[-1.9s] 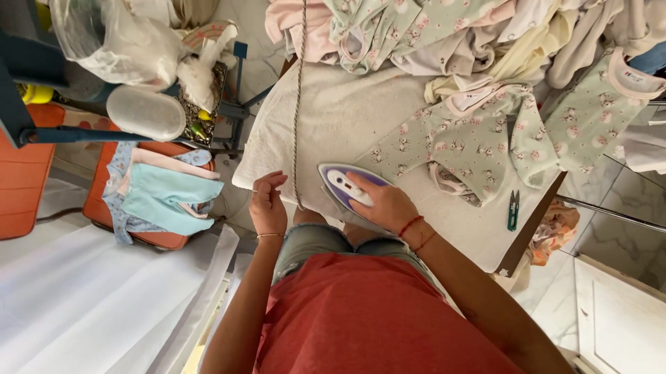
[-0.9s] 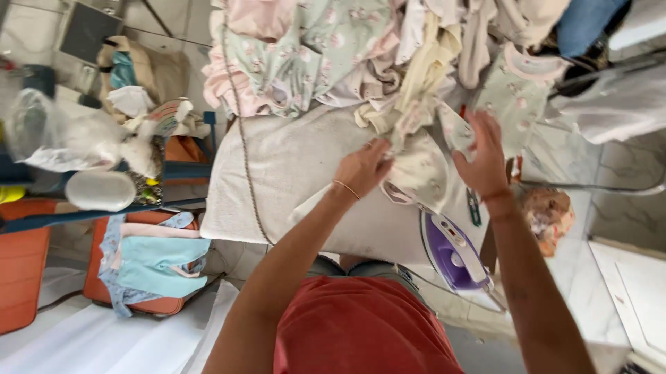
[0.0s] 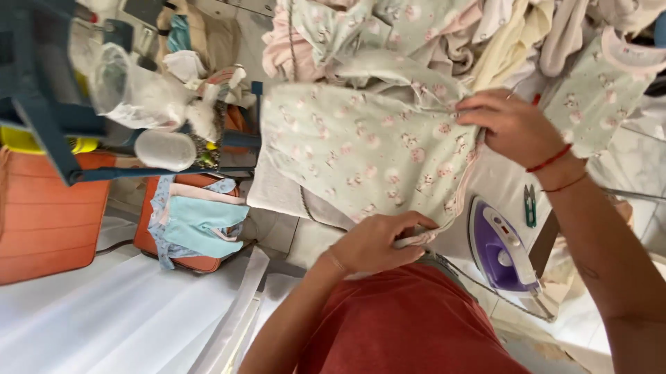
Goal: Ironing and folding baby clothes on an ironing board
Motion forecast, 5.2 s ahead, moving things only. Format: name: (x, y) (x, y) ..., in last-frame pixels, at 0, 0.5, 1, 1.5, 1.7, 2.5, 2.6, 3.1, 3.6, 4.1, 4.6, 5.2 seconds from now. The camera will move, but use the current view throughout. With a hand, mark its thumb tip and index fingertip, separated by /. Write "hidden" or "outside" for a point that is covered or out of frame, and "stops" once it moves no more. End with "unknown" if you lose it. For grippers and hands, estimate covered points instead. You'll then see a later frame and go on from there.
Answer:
purple and white steam iron: (502, 246) (502, 246) (509, 223) (410, 169) (398, 201) (436, 148) (466, 175) (519, 239) stops
green bunny-print baby bodysuit: (375, 145) (393, 164) (389, 167) (378, 165) (384, 153) (388, 162) (391, 160) (411, 159) (418, 153) (422, 146) (443, 157) (437, 143)
left hand: (421, 251)/(434, 229) (425, 258)/(434, 246) (377, 224)/(375, 217) (343, 216)/(337, 209) (325, 194)/(312, 193) (319, 193)/(311, 195) (321, 193)/(312, 195) (335, 199)/(333, 193) (344, 169)/(336, 162) (382, 177)/(380, 172) (476, 141)/(495, 136) (384, 164)/(384, 175)
right hand: (483, 119)/(457, 123) (507, 205)/(516, 206) (499, 219)/(531, 208) (400, 173)/(415, 150) (387, 214)/(388, 190) (425, 146)/(444, 123) (458, 173)/(478, 155) (506, 226)/(555, 217) (456, 198)/(465, 194) (465, 182)/(480, 175) (444, 209)/(442, 196) (469, 204)/(469, 206)

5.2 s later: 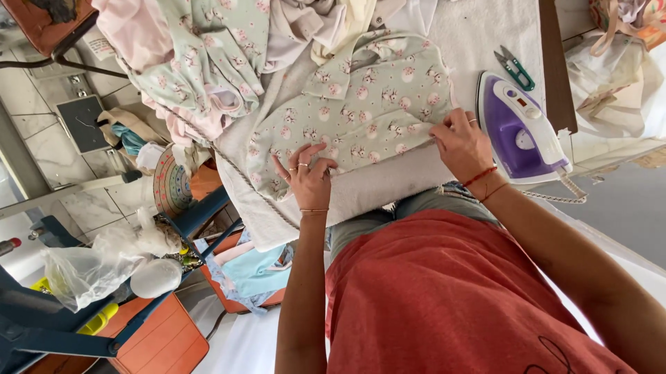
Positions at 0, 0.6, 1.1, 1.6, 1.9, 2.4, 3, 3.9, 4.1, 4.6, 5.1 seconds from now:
green bunny-print baby bodysuit: (352, 112) (348, 114) (353, 117) (359, 117) (355, 131) (358, 135) (351, 138) (342, 139) (347, 136) (353, 135) (402, 122)
left hand: (327, 158)/(333, 170) (358, 159)/(321, 133) (279, 116)/(281, 117) (287, 126)/(297, 125) (295, 146)/(300, 143) (345, 117)/(333, 114) (313, 152)/(318, 139) (384, 125)/(375, 125) (359, 131)/(330, 104) (273, 163)/(256, 160) (367, 131)/(359, 111)
right hand: (437, 132)/(437, 134) (405, 145)/(408, 130) (404, 56)/(409, 56) (410, 47)/(407, 31) (424, 91)/(428, 85) (420, 108)/(407, 88) (411, 93)/(412, 94) (389, 88)/(397, 75) (384, 108)/(380, 74) (326, 175)/(294, 166) (425, 104)/(423, 96)

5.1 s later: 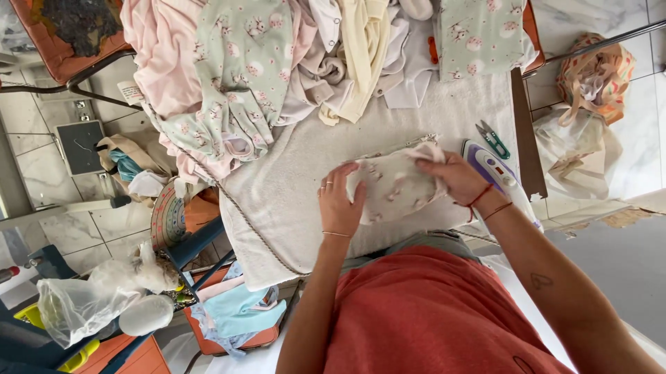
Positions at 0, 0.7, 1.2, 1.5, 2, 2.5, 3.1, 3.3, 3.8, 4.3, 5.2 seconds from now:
green bunny-print baby bodysuit: (395, 183) (382, 180) (447, 124) outside outside (465, 45) stops
green bunny-print baby bodysuit: (237, 83) (237, 83) (237, 83) (237, 83) (237, 83) (237, 83) (215, 87) (228, 90) (329, 318) (371, 210) (351, 184)
left hand: (364, 185)/(358, 167) (359, 192)/(335, 172) (429, 202)/(445, 191) (384, 215)/(390, 199) (365, 230)/(363, 210) (335, 213)/(331, 196) (243, 133)/(238, 136) (236, 143)/(169, 109) (346, 266)/(359, 226) (260, 256)/(252, 253) (317, 226)/(294, 224)
right hand: (415, 166)/(413, 159) (390, 179)/(400, 145) (445, 158)/(445, 128) outside (491, 55)/(488, 57) (395, 161)/(392, 152) (351, 205)/(342, 193) (337, 210)/(325, 197) (348, 287)/(322, 211) (443, 196)/(444, 156) (420, 207)/(426, 204)

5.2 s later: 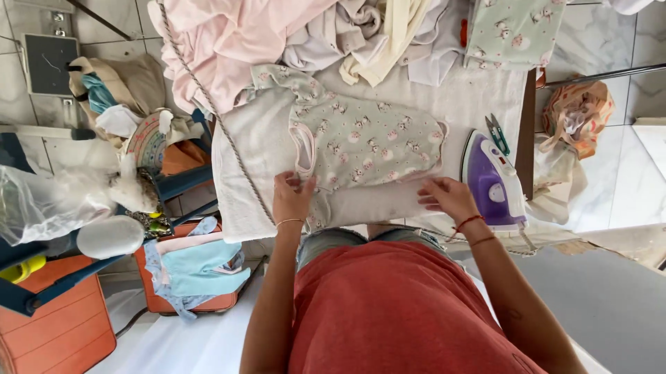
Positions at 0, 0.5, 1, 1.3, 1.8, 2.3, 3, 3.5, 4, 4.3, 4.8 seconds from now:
purple and white steam iron: (493, 182) (493, 182) (493, 182) (493, 182) (493, 182) (493, 182) (493, 182) (493, 182) (493, 182) (493, 186) (377, 149)
green bunny-print baby bodysuit: (364, 140) (363, 143) (359, 137) (403, 65) (375, 152) (370, 160) (364, 160) (370, 153) (376, 153) (370, 158) (370, 158)
left hand: (316, 181)/(292, 176) (314, 193)/(308, 196) (313, 167)/(308, 159) (283, 108)/(279, 104) (338, 208)/(329, 211) (305, 193)/(294, 189) (320, 134)/(305, 129) (314, 127)/(303, 130) (398, 175)/(398, 143) (394, 167)/(389, 137) (311, 158)/(301, 146)
right hand: (423, 181)/(427, 182) (410, 164)/(418, 164) (433, 138)/(435, 134) (460, 99)/(541, 51) (417, 184)/(425, 168) (445, 155)/(447, 146) (404, 134)/(398, 120) (414, 98)/(410, 95) (497, 173)/(522, 157) (496, 176)/(518, 170) (363, 156)/(358, 133)

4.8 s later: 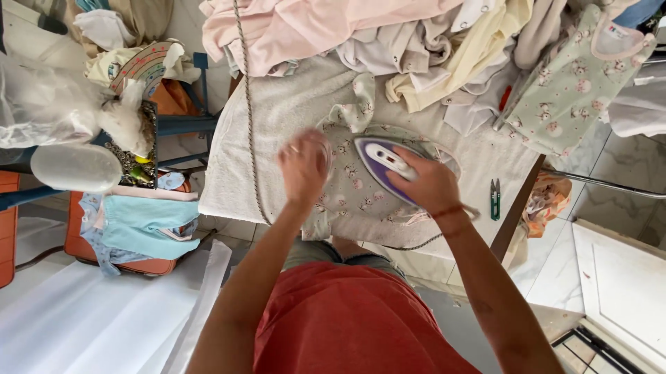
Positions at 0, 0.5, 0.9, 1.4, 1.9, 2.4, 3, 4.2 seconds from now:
purple and white steam iron: (395, 171) (411, 167) (381, 200) (369, 192) (358, 200) (356, 204) (369, 173) (376, 203)
green bunny-print baby bodysuit: (375, 175) (369, 168) (374, 160) (374, 163) (375, 161) (370, 166) (370, 173) (382, 166)
left hand: (325, 154)/(321, 139) (347, 125)/(336, 103) (346, 103)/(339, 99) (313, 165)/(308, 159) (298, 179)/(292, 178) (290, 180)/(300, 178) (299, 186)/(294, 183) (304, 185)/(298, 183)
right hand: (387, 174)/(390, 151) (405, 166)/(419, 143) (375, 215)/(363, 198) (363, 207)/(354, 183) (352, 217)/(339, 195) (351, 221)/(338, 198) (363, 179)/(368, 154) (367, 223)/(351, 202)

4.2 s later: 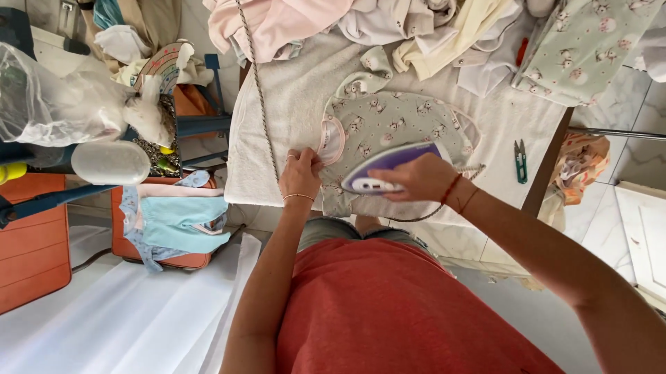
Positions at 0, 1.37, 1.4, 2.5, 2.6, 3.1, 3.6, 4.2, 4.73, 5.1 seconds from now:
purple and white steam iron: (393, 171) (509, 189) (509, 189) (509, 189) (509, 189) (508, 181) (452, 181) (405, 162) (406, 152) (408, 157)
green bunny-print baby bodysuit: (398, 137) (409, 144) (413, 149) (302, 167) stops
left hand: (321, 164)/(315, 162) (420, 132)/(403, 109) (432, 145)/(421, 121) (383, 176)/(383, 143) (390, 179)/(390, 145) (430, 203)/(441, 163) (368, 141)/(367, 130) (342, 131)/(333, 123) stops
right hand: (386, 194)/(368, 174) (495, 172)/(549, 143) (491, 167)/(548, 132) (431, 167)/(442, 154) (428, 168)/(441, 150) (501, 179)/(508, 158) (449, 185)/(454, 160) (398, 165)/(399, 143) (401, 162)/(399, 137) (395, 157)/(400, 133)

